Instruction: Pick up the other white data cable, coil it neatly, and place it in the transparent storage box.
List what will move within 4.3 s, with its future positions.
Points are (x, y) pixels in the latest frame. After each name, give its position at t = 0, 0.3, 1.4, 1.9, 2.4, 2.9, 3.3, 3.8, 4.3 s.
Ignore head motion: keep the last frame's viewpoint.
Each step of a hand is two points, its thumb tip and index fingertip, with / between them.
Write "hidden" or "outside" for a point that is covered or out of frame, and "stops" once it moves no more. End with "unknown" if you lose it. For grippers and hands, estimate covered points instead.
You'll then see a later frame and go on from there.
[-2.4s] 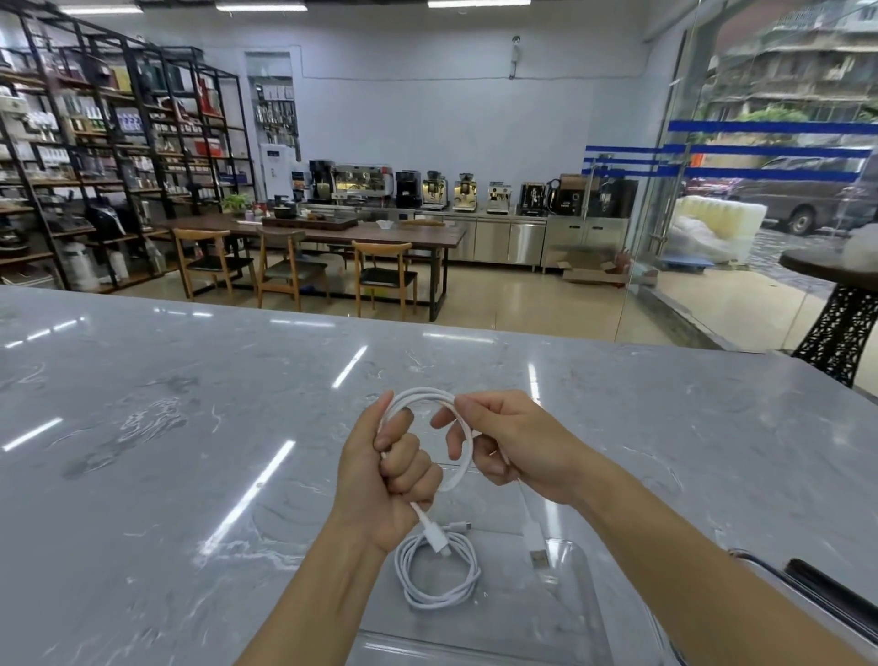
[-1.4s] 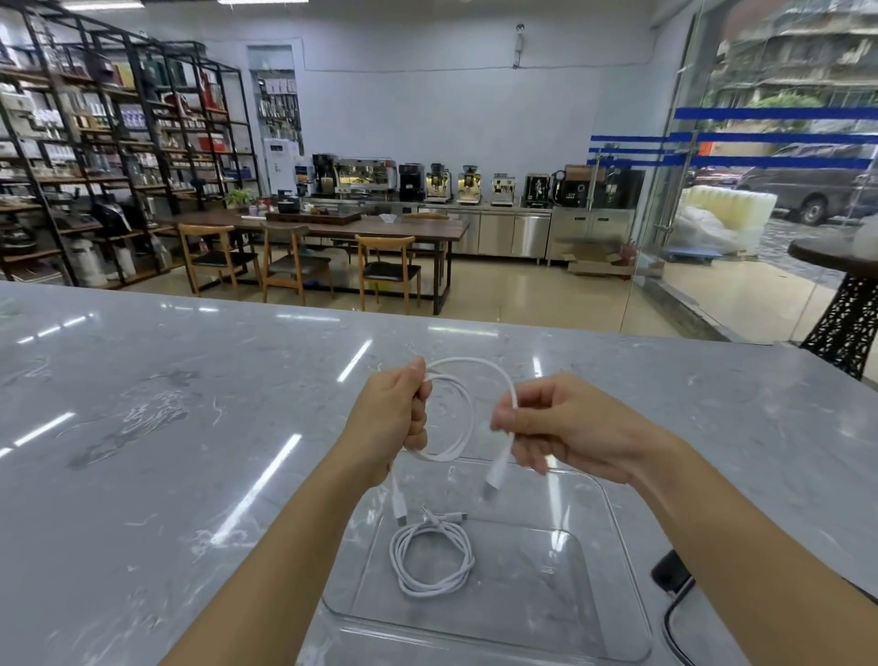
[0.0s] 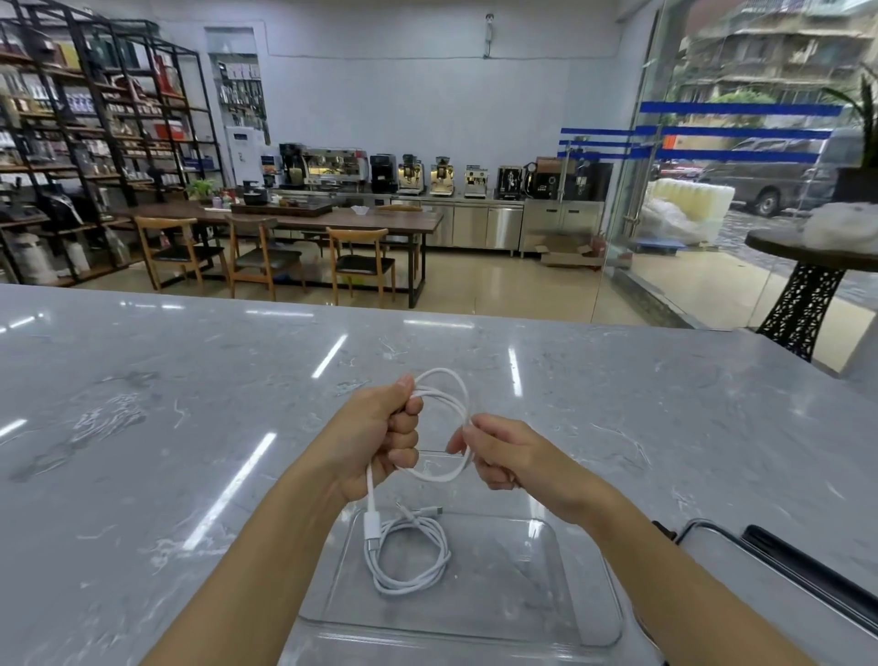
white data cable: (434, 428) (423, 426) (458, 440) (460, 443) (454, 449) (448, 443) (456, 447) (453, 456) (437, 454)
left hand: (414, 374)/(413, 408) (398, 370)/(397, 400) (429, 460)/(470, 423) (466, 441)/(455, 454) (463, 434)/(429, 430) (418, 438)/(414, 412) (425, 445)/(425, 417) (443, 465)/(416, 432) (411, 431)/(414, 430)
right hand: (455, 425)/(449, 450) (497, 415)/(487, 442) (464, 392)/(444, 398) (467, 400)/(446, 405) (465, 406)/(446, 414) (464, 413)/(454, 420) (472, 416)/(461, 396) (471, 426)/(464, 427) (451, 445)/(446, 425)

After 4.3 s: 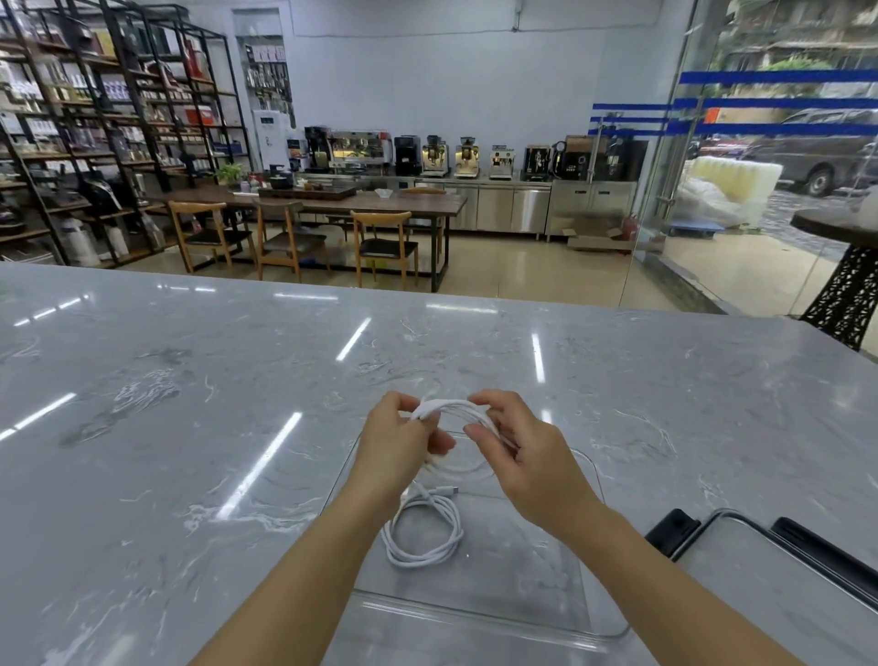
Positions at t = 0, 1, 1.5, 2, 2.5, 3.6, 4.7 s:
white data cable: (454, 433) (434, 449) (458, 456) (444, 480) (464, 464) (465, 512) (500, 563)
left hand: (428, 410)/(432, 409) (425, 427)/(434, 423) (441, 422)/(452, 433) (440, 436)/(450, 449) (449, 434)/(456, 452) (451, 499)/(438, 452) (488, 531)/(486, 514)
right hand: (468, 425)/(463, 404) (456, 437)/(470, 385) (473, 438)/(466, 432) (474, 438)/(465, 449) (487, 418)/(487, 429) (473, 471)/(485, 461) (531, 525)/(524, 513)

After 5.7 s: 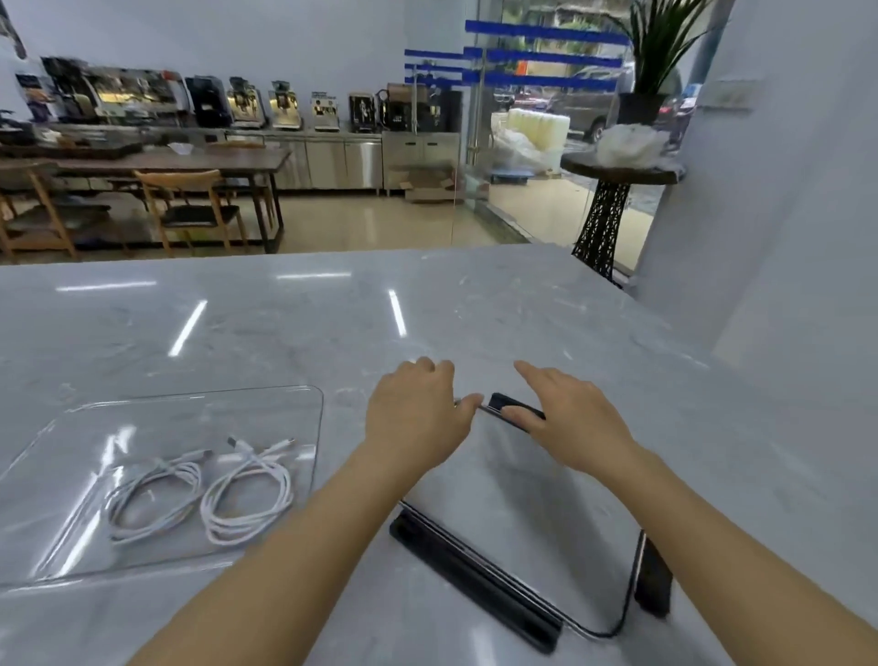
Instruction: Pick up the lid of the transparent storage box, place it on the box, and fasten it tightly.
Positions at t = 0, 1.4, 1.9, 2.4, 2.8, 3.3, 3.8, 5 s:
transparent lid with black latches: (528, 519) (569, 391) (544, 428) (427, 432) (311, 451) (107, 389) (2, 483) (66, 454)
left hand: (479, 385)/(446, 368) (363, 305)/(388, 323) (397, 437)/(415, 401) (327, 438)/(325, 368) (245, 445)/(241, 369) (95, 424)/(101, 393) outside (64, 433)/(65, 464)
right hand: (503, 400)/(515, 354) (640, 300)/(630, 354) (631, 303)/(629, 322) (526, 352)/(542, 317) (448, 371)/(458, 340) (348, 370)/(378, 348) (319, 424)/(330, 424) (316, 412)/(315, 425)

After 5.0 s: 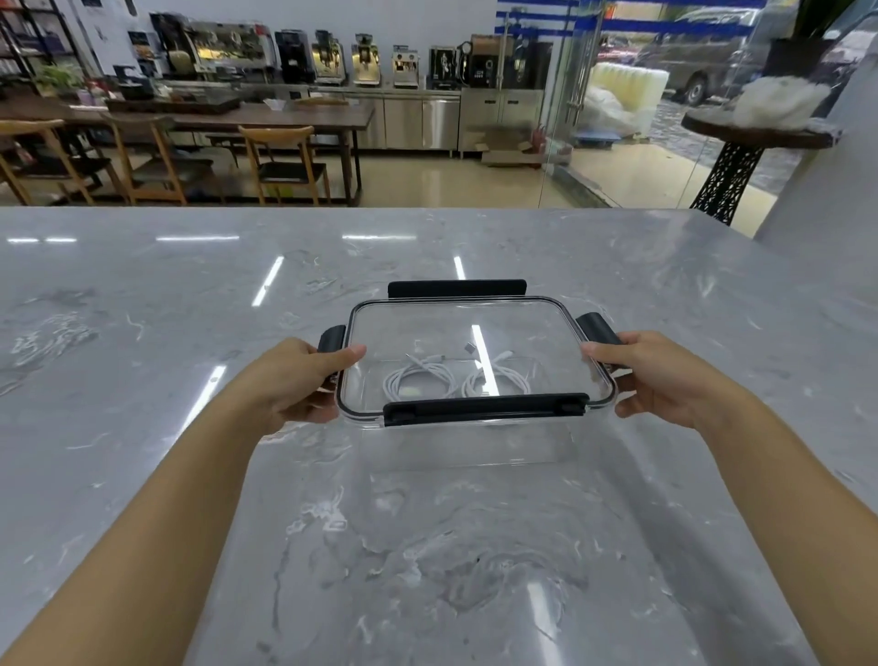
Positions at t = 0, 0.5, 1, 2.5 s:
left hand: (365, 347)/(352, 375) (362, 347)/(352, 373) (366, 341)/(368, 315) (458, 437)/(487, 359)
right hand: (576, 350)/(579, 362) (578, 351)/(577, 367) (582, 341)/(572, 320) (444, 320)/(471, 301)

